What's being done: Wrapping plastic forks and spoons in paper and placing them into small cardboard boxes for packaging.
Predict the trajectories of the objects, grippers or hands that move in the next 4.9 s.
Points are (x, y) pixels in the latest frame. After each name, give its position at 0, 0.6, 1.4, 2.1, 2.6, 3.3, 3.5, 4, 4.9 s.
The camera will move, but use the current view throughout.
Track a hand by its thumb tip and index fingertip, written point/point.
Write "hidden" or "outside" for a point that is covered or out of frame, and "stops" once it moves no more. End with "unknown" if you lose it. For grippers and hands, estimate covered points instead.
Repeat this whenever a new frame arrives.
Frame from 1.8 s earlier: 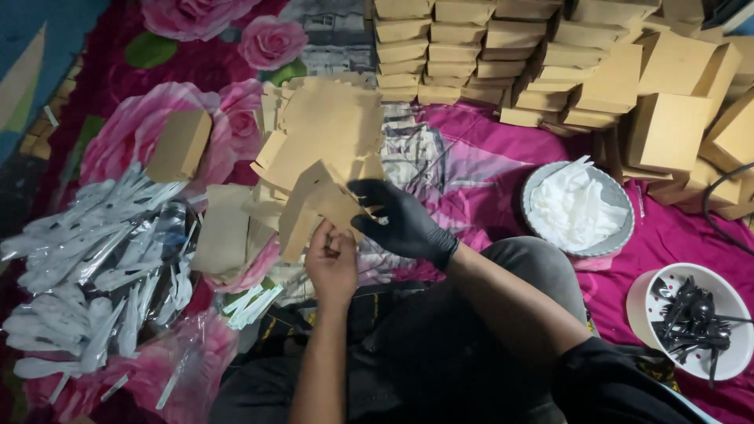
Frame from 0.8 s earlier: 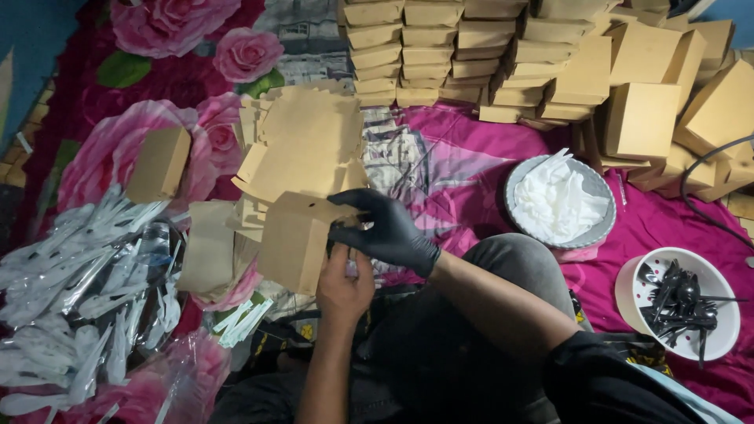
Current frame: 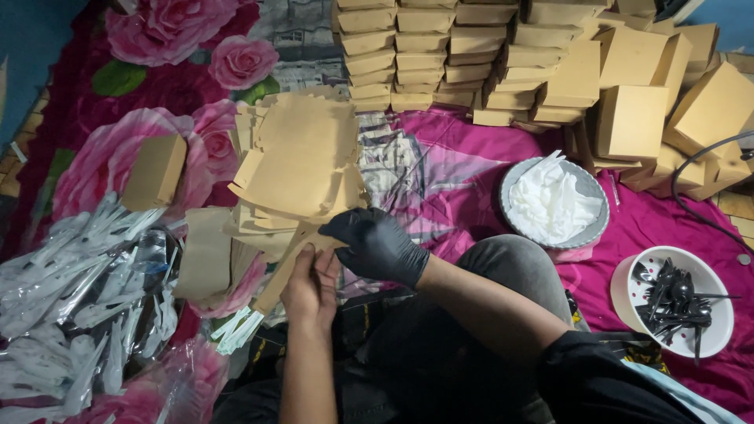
brown cardboard clamshell box: (297, 257) (279, 255) (287, 240) (286, 236) (296, 245) (287, 268) (288, 264) (293, 268) (283, 275)
left hand: (311, 244)/(317, 246) (279, 243)/(298, 250) (304, 244)/(287, 247) (315, 247)/(307, 243) (318, 244)/(294, 249) (329, 254)/(318, 245) (331, 246)/(322, 232) (337, 264)/(326, 246) (321, 271)/(319, 266)
right hand: (337, 246)/(323, 229) (331, 236)/(327, 234) (335, 237)/(326, 234) (328, 238)/(334, 240) (339, 232)/(341, 225) (338, 235)/(340, 227) (336, 236)/(341, 229) (333, 240)/(340, 234) (337, 242)/(334, 244)

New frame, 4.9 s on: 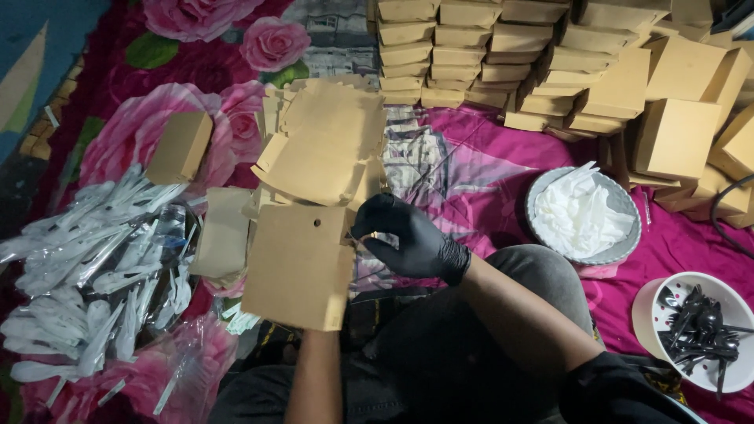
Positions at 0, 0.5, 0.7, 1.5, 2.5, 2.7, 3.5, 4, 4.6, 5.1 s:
brown cardboard clamshell box: (302, 264) (304, 254) (312, 247) (384, 215) (601, 371) (614, 385) (603, 384) (586, 351) (580, 352) (585, 365)
left hand: (338, 263)/(336, 258) (343, 247)/(347, 253) (343, 244)/(351, 257) (407, 286)/(406, 285) (548, 398)/(559, 374) (550, 395)/(559, 385) (539, 404)/(546, 391) (527, 389)/(517, 360) (558, 363)/(531, 313) (554, 379)/(534, 345)
right hand: (363, 238)/(360, 239) (354, 242)/(365, 226) (356, 241)/(368, 194) (511, 215)/(462, 148) (672, 399)/(667, 332) outside/(715, 350) outside/(665, 398) (637, 364)/(650, 347) (608, 351)/(617, 328) (623, 359)/(636, 325)

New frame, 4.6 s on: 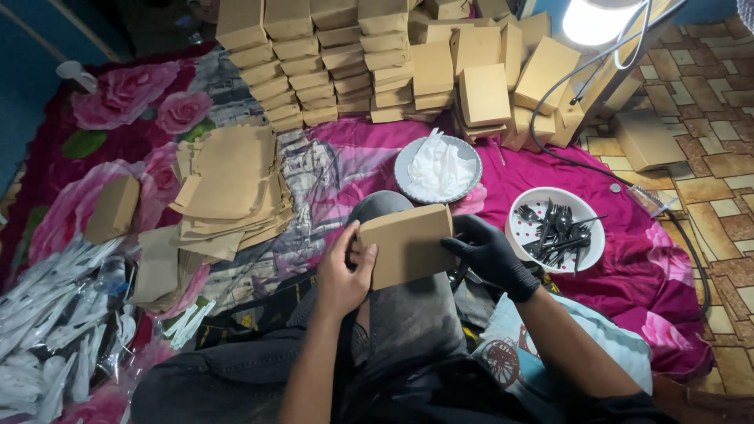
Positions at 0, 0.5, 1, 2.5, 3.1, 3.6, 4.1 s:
brown cardboard clamshell box: (406, 245) (412, 253) (417, 269) (420, 300) (353, 309) (257, 258) (251, 255)
left hand: (373, 248)/(356, 223) (379, 263)/(367, 247) (386, 284)/(377, 257) (403, 303)/(399, 264) (294, 314)/(313, 299) (218, 276)/(228, 275) (187, 295)/(213, 295)
right hand: (438, 243)/(441, 225) (445, 243)/(449, 217) (442, 245)/(444, 221) (433, 266)/(416, 234) (374, 252)/(360, 243) (258, 237)/(240, 219) (273, 210)/(270, 185)

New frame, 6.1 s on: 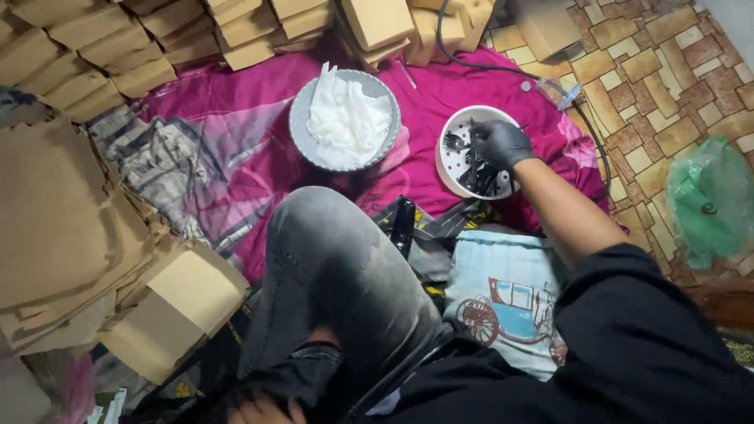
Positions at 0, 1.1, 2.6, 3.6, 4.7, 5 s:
black plastic fork: hidden (398, 231) (355, 257) stops
white paper napkin: hidden hidden hidden (360, 225) (306, 372) (300, 374)
left hand: (294, 397)/(253, 388) (339, 279)/(312, 261) (321, 311)/(309, 291) (377, 320)/(334, 318) (292, 382)/(264, 376) (271, 387)/(238, 398)
right hand: (473, 143)/(469, 133) (413, 218)/(397, 215) (357, 135)/(367, 127) (400, 225)/(371, 201) (338, 386)/(317, 358) (334, 386)/(319, 362)

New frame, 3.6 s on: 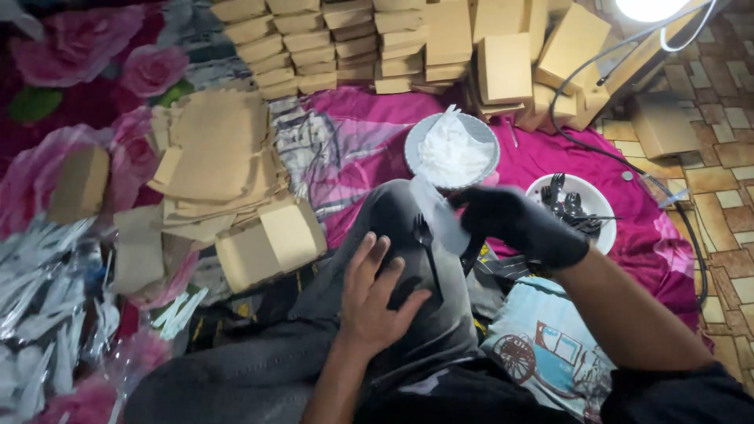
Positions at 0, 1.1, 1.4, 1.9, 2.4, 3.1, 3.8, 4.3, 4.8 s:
white paper napkin: (438, 216) (351, 319) (345, 319) (351, 315) (353, 328) (353, 329) (356, 343) (388, 305) (424, 273)
left hand: (427, 291)/(400, 260) (337, 322)/(318, 308) (319, 322)/(293, 317) (299, 327)/(280, 334) (331, 326)/(305, 321) (308, 322)/(302, 324) (357, 324)/(327, 314) (338, 312)/(325, 300) (365, 282)/(361, 279)
right hand: (471, 224)/(453, 202) (371, 340)/(364, 310) (368, 340)/(365, 314) (387, 306)/(384, 275) (386, 321)/(376, 287) (384, 330)/(375, 294) (381, 364)/(365, 341) (455, 292)/(431, 252) (476, 264)/(470, 226)

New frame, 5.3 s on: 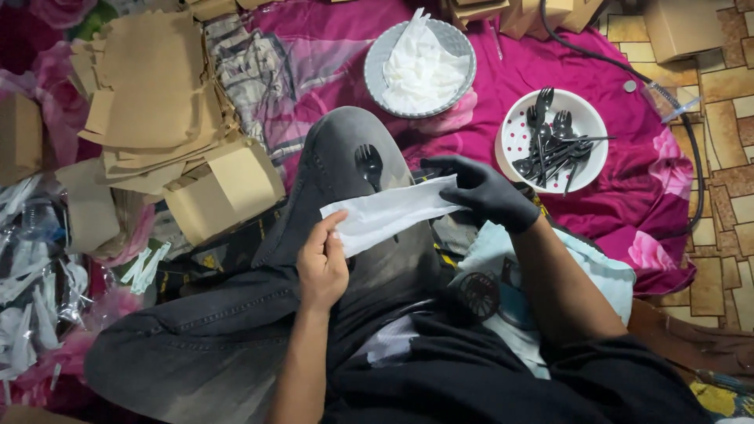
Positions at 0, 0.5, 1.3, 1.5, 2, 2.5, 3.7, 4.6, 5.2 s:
black plastic fork: (373, 177) (373, 177) (373, 177) (373, 177) (373, 177) (373, 177) (389, 174) (377, 188) (390, 192)
left hand: (330, 236)/(344, 211) (350, 248)/(341, 211) (353, 246)/(347, 206) (352, 245)/(347, 205) (356, 247)/(347, 204) (385, 237)/(416, 215) (395, 234)/(422, 212) (392, 234)/(435, 221) (385, 236)/(443, 232)
right hand: (435, 200)/(425, 166) (440, 199)/(430, 154) (423, 206)/(417, 165) (420, 202)/(414, 164) (412, 195)/(412, 164) (418, 194)/(420, 163) (370, 137)/(371, 116) (353, 146)/(352, 131) (370, 157)/(369, 144)

